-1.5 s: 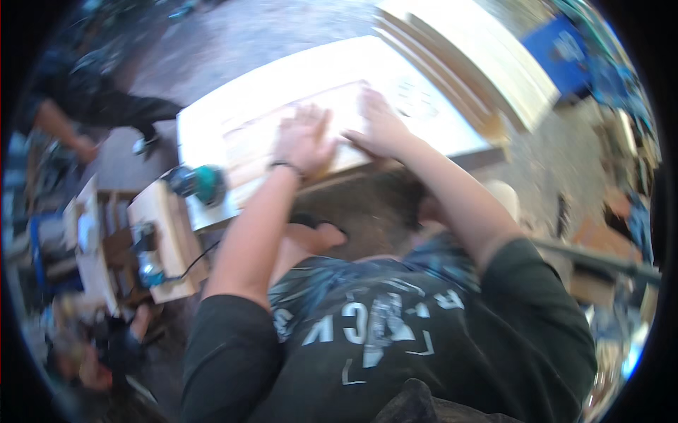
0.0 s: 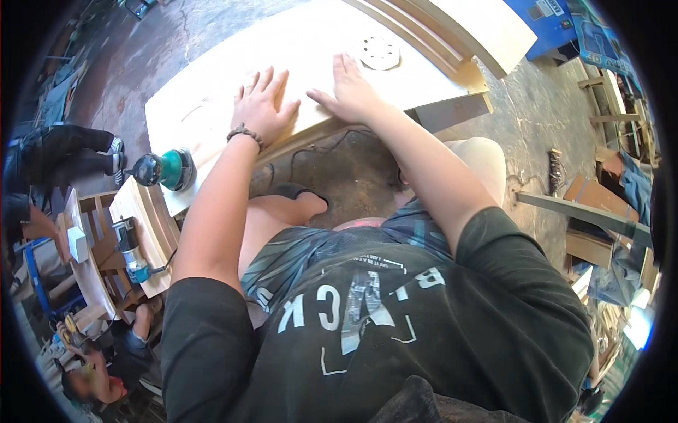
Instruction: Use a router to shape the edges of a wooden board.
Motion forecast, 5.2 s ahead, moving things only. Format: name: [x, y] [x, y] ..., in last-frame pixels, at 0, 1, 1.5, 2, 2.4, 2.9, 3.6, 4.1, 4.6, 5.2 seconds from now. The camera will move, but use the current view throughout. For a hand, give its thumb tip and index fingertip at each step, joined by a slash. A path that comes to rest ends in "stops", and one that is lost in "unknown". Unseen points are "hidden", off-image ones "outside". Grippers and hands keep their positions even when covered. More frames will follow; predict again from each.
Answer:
striped wooden board: [284, 106] [293, 96] [284, 106] [293, 97] [281, 98] [274, 97] [258, 106] [268, 107] [274, 100] [288, 121]
folded sandpaper disc: hidden hidden [394, 135] [386, 132] [383, 133] [377, 137] [375, 141] [401, 100] [365, 69] [327, 89]
left hand: [296, 102]/[284, 72] [289, 101]/[277, 70] [387, 137]/[383, 111] [341, 107]/[346, 91] [329, 72]/[321, 51] [317, 51]/[294, 23] [211, 94]/[186, 88] [223, 144]/[195, 145] [265, 162]/[224, 167] [257, 173]/[235, 161]
right hand: [314, 103]/[344, 62] [352, 141]/[353, 104] [406, 144]/[388, 135] [401, 144]/[380, 132] [399, 145]/[377, 136] [395, 149]/[374, 143] [394, 151]/[374, 147] [401, 117]/[387, 92] [369, 80]/[358, 60] [335, 108]/[331, 79]

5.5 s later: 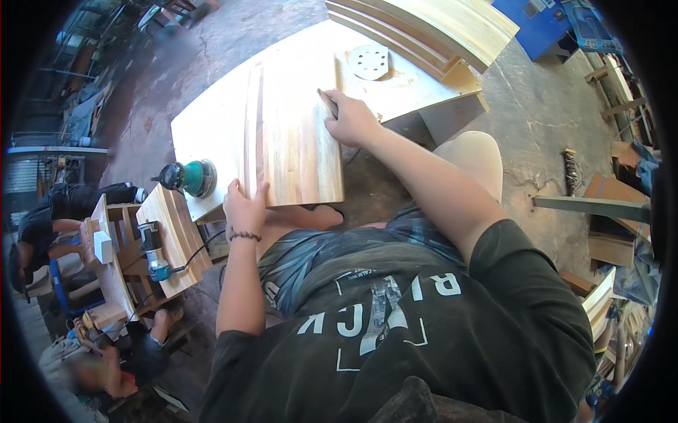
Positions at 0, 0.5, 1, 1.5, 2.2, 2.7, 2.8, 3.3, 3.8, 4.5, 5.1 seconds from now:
folded sandpaper disc: [327, 103] [327, 111] [303, 57] [304, 58] [306, 60] [316, 73] [318, 83] [312, 70] [305, 59] [317, 80] [307, 63]
left hand: [265, 185]/[235, 181] [294, 135]/[267, 108] [295, 124]/[267, 98] unknown
right hand: [332, 120]/[329, 94] [320, 133]/[338, 98] [281, 79]/[308, 46] [295, 96]/[320, 58] [292, 87]/[317, 55] [299, 95]/[322, 61] [299, 97]/[323, 61] [292, 92]/[319, 54] [285, 85]/[315, 47] [296, 103]/[322, 60] [290, 91]/[316, 56]

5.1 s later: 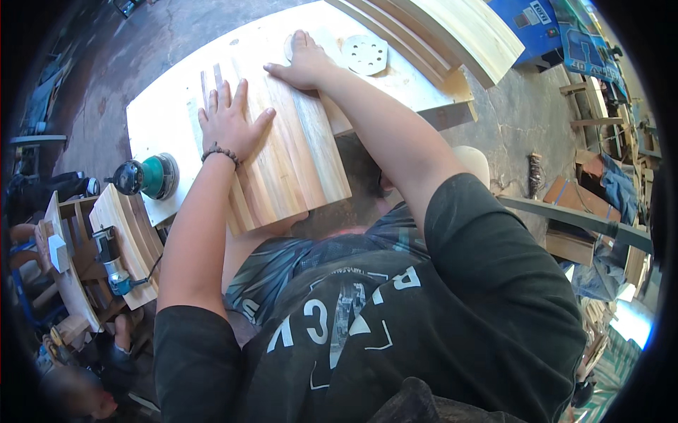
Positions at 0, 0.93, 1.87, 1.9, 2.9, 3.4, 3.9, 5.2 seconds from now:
striped wooden board: [271, 131] hidden [267, 120] [267, 121] [262, 125] [260, 126] [259, 124] [275, 118]
folded sandpaper disc: [292, 47] [296, 60] [278, 43] [278, 45] [313, 118] [337, 156] [333, 148] [384, 160]
right hand: [269, 77]/[303, 39] [268, 91]/[310, 47] [255, 71]/[288, 32] [257, 76]/[288, 34] [295, 145]/[321, 98] [313, 179]/[345, 129] [315, 187]/[344, 130] [385, 175]/[387, 139]

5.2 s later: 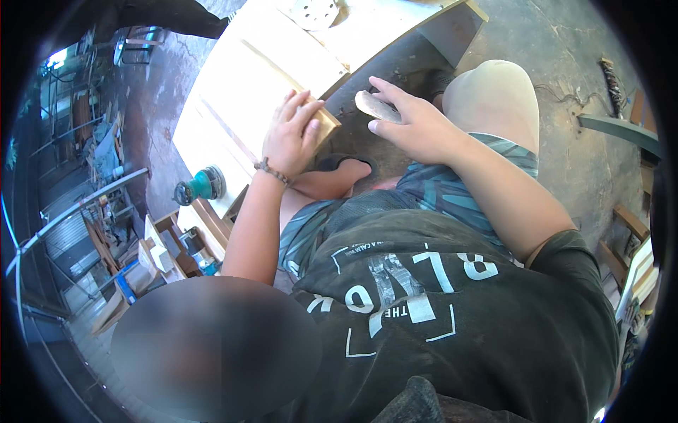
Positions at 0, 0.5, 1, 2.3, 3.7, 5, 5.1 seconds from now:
striped wooden board: [260, 111] [269, 122] [267, 124] [283, 113] [280, 116] hidden hidden
folded sandpaper disc: [375, 107] [373, 96] [358, 119] [332, 75] [299, 39] [295, 42] [318, 58]
left hand: [316, 121]/[321, 104] [253, 53]/[244, 43] [214, 91]/[195, 97] [282, 116]/[248, 95] [282, 107]/[247, 88] unknown
right hand: [374, 125]/[377, 82] [367, 110]/[377, 70] [351, 137]/[346, 128] [330, 99]/[333, 60] [290, 78]/[303, 22] [285, 83]/[301, 22] [302, 96]/[315, 33]

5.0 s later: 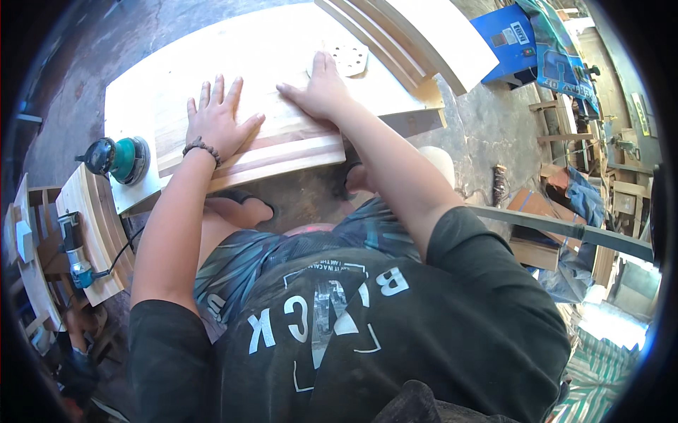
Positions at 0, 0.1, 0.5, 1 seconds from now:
folded sandpaper disc: [314, 69] [319, 93] [319, 90] [321, 96]
right hand: [281, 97]/[327, 57] [286, 117]/[329, 72] [286, 110]/[327, 65] [297, 123]/[328, 78]

